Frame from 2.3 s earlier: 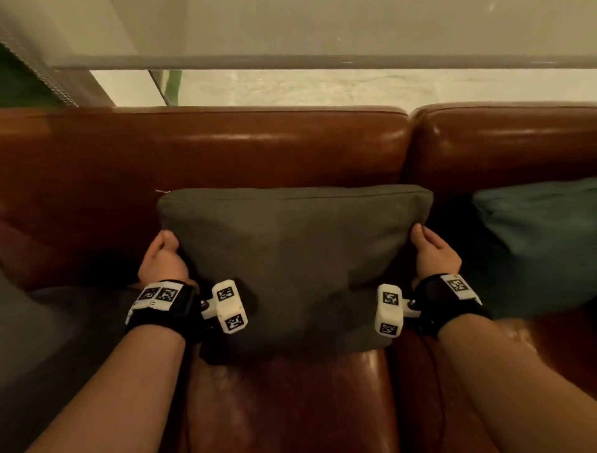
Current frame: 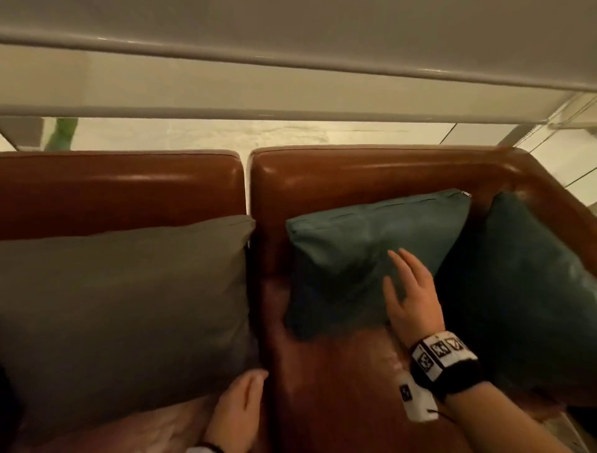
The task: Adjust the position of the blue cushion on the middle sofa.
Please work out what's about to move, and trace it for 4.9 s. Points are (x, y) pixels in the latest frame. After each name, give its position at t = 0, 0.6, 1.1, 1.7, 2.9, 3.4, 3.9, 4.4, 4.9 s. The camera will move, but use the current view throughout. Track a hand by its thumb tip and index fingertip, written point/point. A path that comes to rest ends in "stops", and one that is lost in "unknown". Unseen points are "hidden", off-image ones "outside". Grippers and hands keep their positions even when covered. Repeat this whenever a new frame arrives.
blue zippered cushion: (368, 262) (364, 258) (351, 271) (348, 263) (345, 261) (339, 261) (348, 261) stops
left hand: (268, 345)/(288, 338) (298, 235)/(291, 230) (275, 222)/(269, 224) (357, 234)/(350, 207) (366, 251)/(364, 224) (363, 252)/(363, 224) (337, 222)/(323, 202) (323, 300)/(310, 274) (289, 325)/(279, 312)
right hand: (384, 280)/(390, 254) (458, 209)/(451, 213) (436, 214)/(442, 222) (369, 241)/(365, 214) (410, 248)/(413, 224) (398, 281)/(394, 259) (407, 229)/(405, 205) (403, 253)/(401, 226) (362, 250)/(352, 222)

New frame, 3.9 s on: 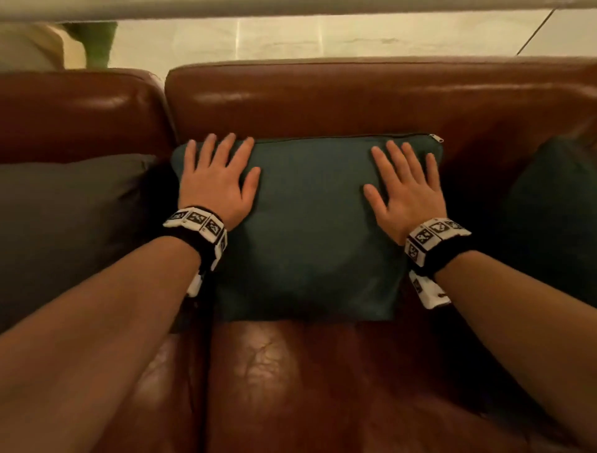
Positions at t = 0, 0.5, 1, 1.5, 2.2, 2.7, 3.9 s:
blue zippered cushion: (308, 224) (307, 231) (294, 231) (303, 228) (300, 230) (303, 226) (313, 220)
left hand: (255, 170)/(247, 142) (248, 267)/(230, 235) (216, 289)/(213, 272) (216, 295)/(221, 290) (187, 185)/(196, 184) (239, 191)/(231, 157) (390, 147)/(386, 148)
right hand: (366, 188)/(374, 152) (360, 221)/(364, 183) (291, 211)/(284, 172) (309, 201)/(307, 162) (310, 204)/(308, 166) (291, 208)/(290, 171) (427, 216)/(422, 213)

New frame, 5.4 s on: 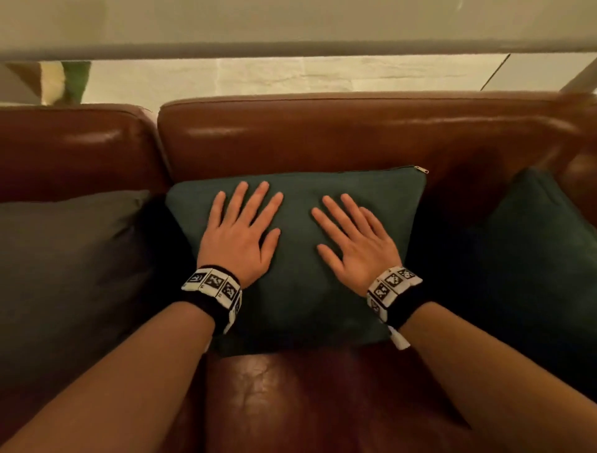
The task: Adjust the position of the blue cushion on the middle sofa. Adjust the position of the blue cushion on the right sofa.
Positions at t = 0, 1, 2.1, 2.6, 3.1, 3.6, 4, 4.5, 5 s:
blue zippered cushion: (298, 257) (307, 253) (270, 245) stops
blue zippered cushion: (536, 271) (536, 271) (594, 330) (581, 327) (585, 347) (567, 341) (564, 339) (572, 348) (571, 344)
left hand: (272, 231)/(272, 197) (271, 256)/(276, 214) outside (553, 180)/(543, 199) outside outside outside outside outside
right hand: (323, 247)/(321, 211) (303, 276)/(298, 236) outside outside outside outside outside outside outside

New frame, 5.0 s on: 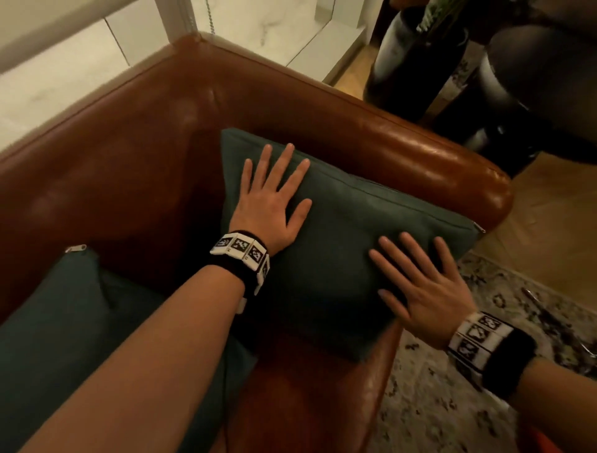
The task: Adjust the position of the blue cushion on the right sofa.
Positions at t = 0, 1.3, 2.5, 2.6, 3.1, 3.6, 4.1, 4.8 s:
blue zippered cushion: (331, 245) (324, 240) (391, 246) (361, 244) (369, 241) (358, 242) (356, 251) (332, 250)
left hand: (307, 199)/(305, 161) (215, 172)/(216, 172) (446, 240)/(450, 205) (450, 237)/(451, 217) (454, 218)/(445, 216) (447, 214)/(454, 193) (312, 201)/(316, 167) (255, 179)/(247, 144)
right hand: (380, 291)/(372, 251) (341, 209)/(357, 175) (457, 294)/(458, 273) (433, 266)/(432, 253) (433, 274)/(435, 259) (400, 324)/(402, 310) (350, 260)/(354, 219) (393, 234)/(402, 199)

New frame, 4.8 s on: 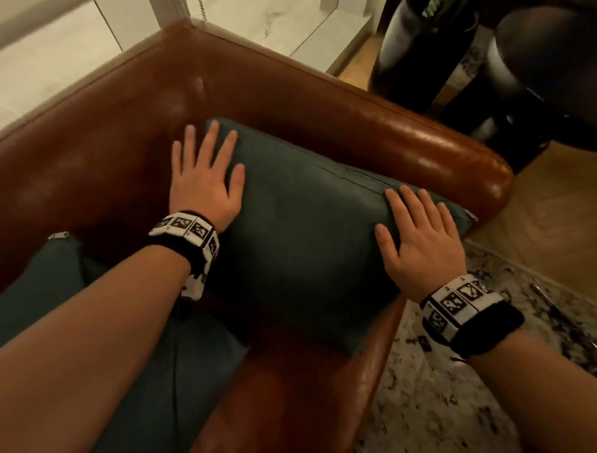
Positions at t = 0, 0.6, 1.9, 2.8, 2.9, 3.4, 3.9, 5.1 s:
blue zippered cushion: (312, 238) (324, 232) (313, 234) (308, 237) (306, 238) (314, 239) (312, 240) (309, 237)
left hand: (241, 167)/(234, 132) (275, 191)/(284, 158) (208, 256)/(203, 245) (214, 147)/(217, 157) (216, 147)/(216, 162) (215, 145)/(212, 144) (209, 164)/(210, 166) (210, 184)/(218, 176)
right hand: (381, 224)/(393, 189) (372, 369)/(339, 351) (327, 212)/(335, 173) (326, 210)/(332, 176) (340, 212)/(347, 177) (466, 215)/(445, 233) (433, 248)/(429, 247) (403, 285)/(405, 277)

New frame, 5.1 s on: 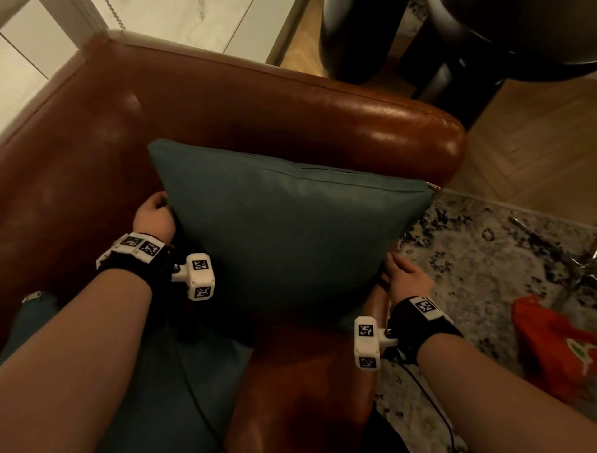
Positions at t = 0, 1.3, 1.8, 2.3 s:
left hand: (175, 204)/(181, 194) (180, 248)/(171, 246) (163, 227)/(164, 220) (235, 182)/(237, 154)
right hand: (383, 257)/(383, 250) (359, 312)/(360, 299) (375, 297)/(376, 293) (323, 200)/(329, 170)

